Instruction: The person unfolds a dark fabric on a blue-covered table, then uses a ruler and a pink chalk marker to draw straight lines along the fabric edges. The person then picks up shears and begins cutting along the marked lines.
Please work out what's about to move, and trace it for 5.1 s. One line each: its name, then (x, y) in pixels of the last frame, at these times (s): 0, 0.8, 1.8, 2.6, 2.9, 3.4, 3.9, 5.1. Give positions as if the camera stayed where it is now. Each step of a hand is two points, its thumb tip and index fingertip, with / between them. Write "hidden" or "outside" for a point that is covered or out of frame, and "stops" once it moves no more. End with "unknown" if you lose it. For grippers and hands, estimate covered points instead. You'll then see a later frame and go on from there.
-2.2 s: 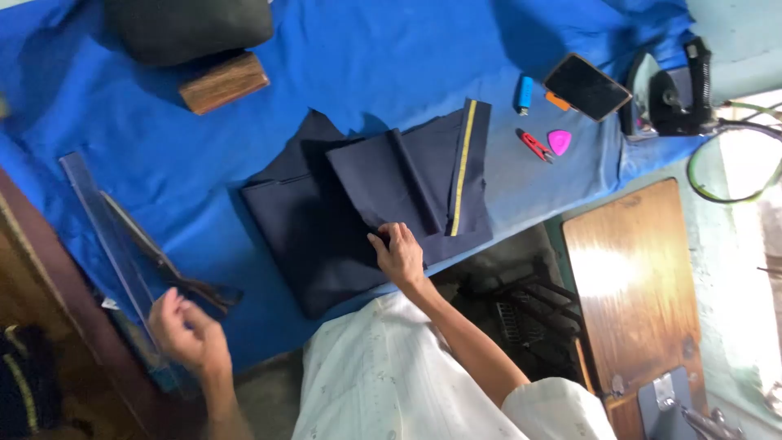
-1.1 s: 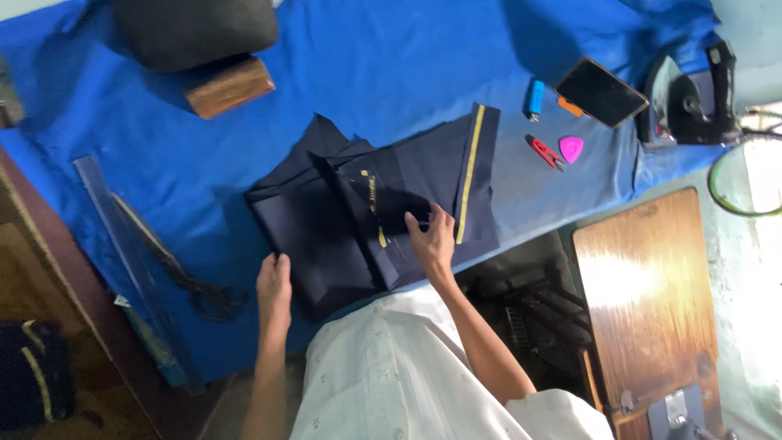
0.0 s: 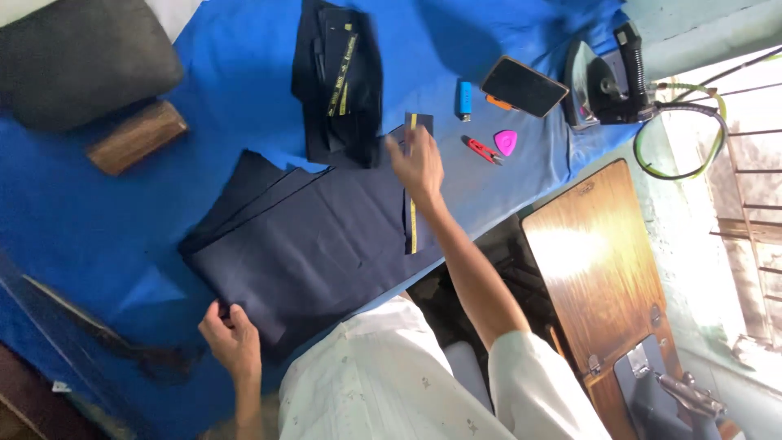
stack of small navy fabric pieces with yellow lettering: (338, 83) (338, 83) (326, 86) (475, 183) stops
narrow navy strip with yellow stripe: (418, 183) (233, 277) hidden hidden hidden hidden hidden hidden
black smartphone with orange stand: (524, 87) (524, 87) (524, 87) (526, 87) (520, 84) outside outside outside
left hand: (233, 308)/(218, 304) (266, 271)/(274, 266) (109, 429)/(90, 421) (223, 317)/(215, 311) (228, 327)/(219, 321) (247, 310)/(233, 303) (290, 212)/(261, 193) (267, 180)/(270, 165)
right hand: (389, 138)/(405, 144) (271, 311)/(264, 303) (336, 80)/(348, 92) (557, 101)/(535, 121) (551, 50)/(533, 83) outside outside (373, 246)/(373, 237)

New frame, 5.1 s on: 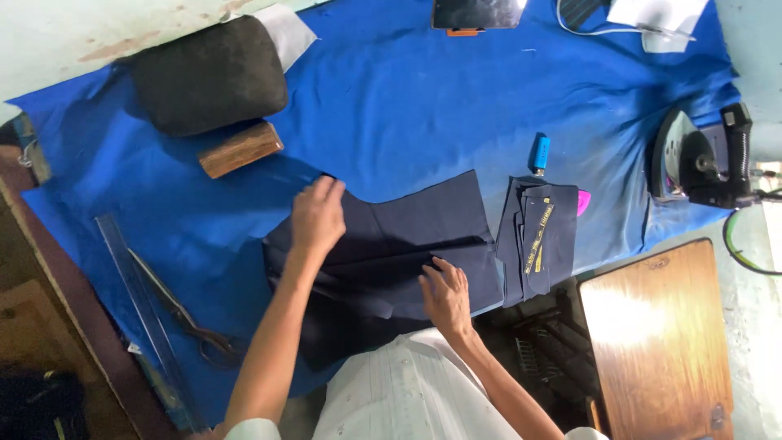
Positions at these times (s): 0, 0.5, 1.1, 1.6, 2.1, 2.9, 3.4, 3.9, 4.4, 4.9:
left hand: (338, 200)/(344, 186) (295, 233)/(299, 224) (297, 262)/(279, 248) (428, 285)/(427, 259) (362, 355)/(378, 348) (368, 347)/(363, 342) stops
right hand: (422, 277)/(424, 269) (343, 251)/(340, 241) (335, 208)/(347, 179) (477, 215)/(485, 205) (344, 208)/(356, 182) (329, 202)/(345, 200) (343, 221)/(325, 213) (356, 296)/(348, 301) (359, 295)/(347, 299) (361, 291)/(346, 294)

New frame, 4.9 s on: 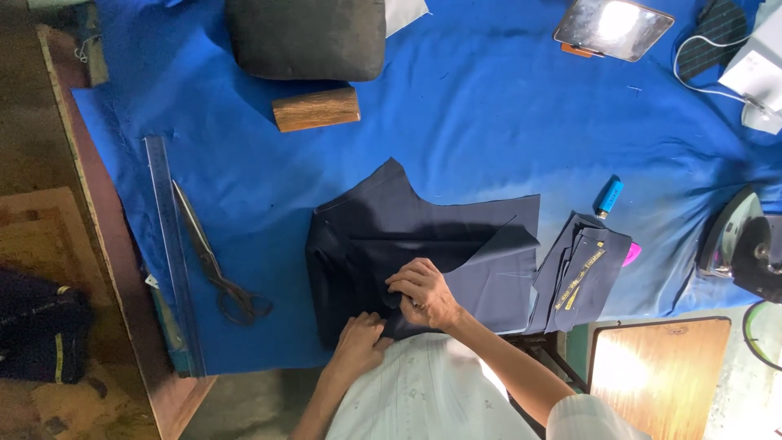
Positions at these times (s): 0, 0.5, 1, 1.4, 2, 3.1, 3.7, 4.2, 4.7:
large navy trouser fabric panel: (422, 254) (421, 258) (420, 257) (417, 257) (435, 268) (377, 260) (383, 269) (412, 286) (414, 273)
left hand: (389, 341)/(383, 335) (389, 339)/(384, 337) (392, 342)/(386, 336) (398, 340)/(390, 332) (408, 249)/(388, 224) (209, 332)/(208, 327) (212, 310)/(176, 305) (259, 365)/(262, 365) (303, 255)/(279, 254)
right hand: (408, 290)/(392, 289) (419, 226)/(419, 231) (386, 232)/(388, 245) (387, 190)/(402, 155) (531, 299)/(533, 289) (497, 285)/(542, 282) (523, 279)/(529, 281) (580, 295)/(587, 297) (589, 291)/(588, 294)

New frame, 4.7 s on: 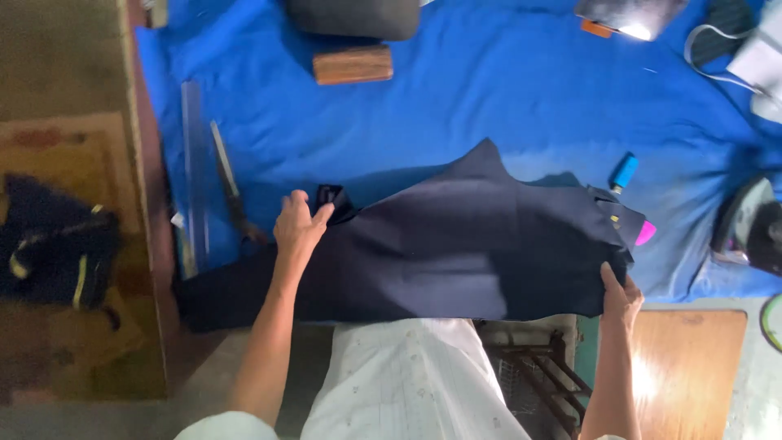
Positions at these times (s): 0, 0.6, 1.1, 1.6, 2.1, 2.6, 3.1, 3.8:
large navy trouser fabric panel: (428, 251) (445, 227) (449, 225) (483, 156) (440, 232) (436, 269) (450, 255) (450, 255)
long navy fabric offcut: (330, 203) (148, 131) (125, 49) (125, 49) (125, 49) (125, 49) (125, 49) hidden
left hand: (328, 205)/(304, 204) (71, 174)/(54, 164) (335, 268)/(330, 242) (350, 227)/(345, 208) (269, 293)/(268, 253) (280, 336)/(292, 302) (337, 227)/(325, 207) (401, 262)/(410, 246)
right hand: (605, 263)/(604, 270) (611, 263)/(606, 274) (606, 267)/(607, 276) outside (638, 270)/(640, 258) (615, 293)/(634, 301) (402, 258)/(400, 250) (447, 256)/(439, 243)

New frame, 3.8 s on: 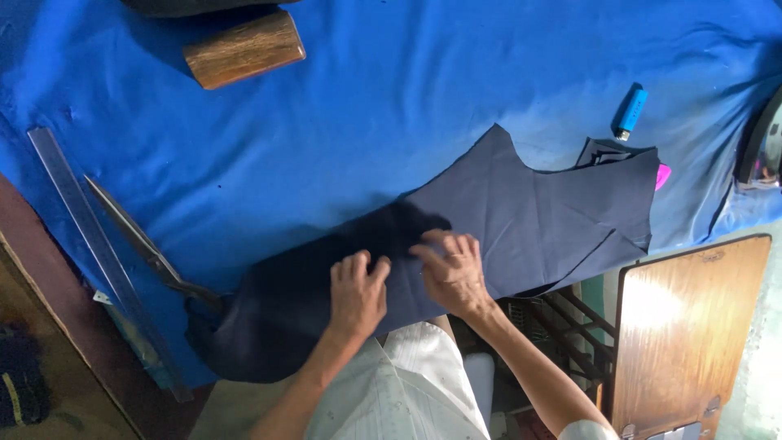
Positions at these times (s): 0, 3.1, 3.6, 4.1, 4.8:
right hand: (431, 263)/(418, 252) (485, 232)/(476, 223) (472, 236)/(464, 232) (479, 198)/(481, 194) (373, 270)/(364, 254)

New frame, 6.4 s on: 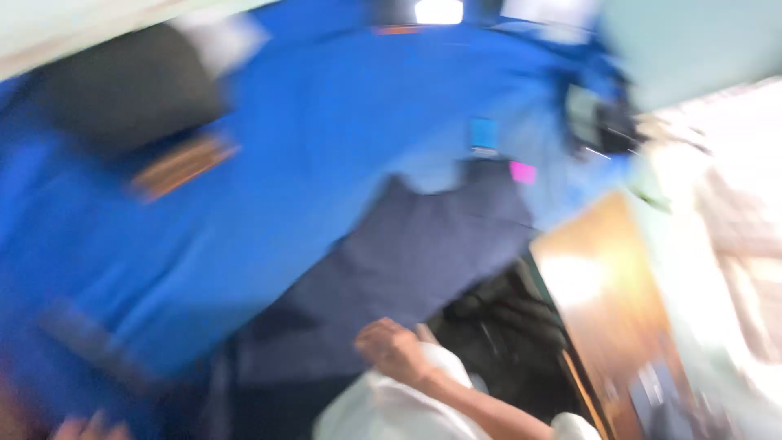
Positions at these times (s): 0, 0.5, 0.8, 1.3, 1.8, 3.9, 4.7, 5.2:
long clear plastic ruler: (104, 354) (511, 235) outside (674, 270) (626, 277) (353, 188) (343, 198) (351, 195)
pink triangular chalk marker: (522, 171) (522, 171) (522, 171) (528, 158) (538, 138) (295, 275) (269, 292) (288, 282)
right hand: (363, 346)/(358, 348) (476, 328)/(456, 294) (552, 299)/(536, 302) (620, 316)/(610, 307) (625, 287)/(607, 280) (431, 266)/(413, 236) (391, 254)/(405, 246) (390, 245)/(403, 238)

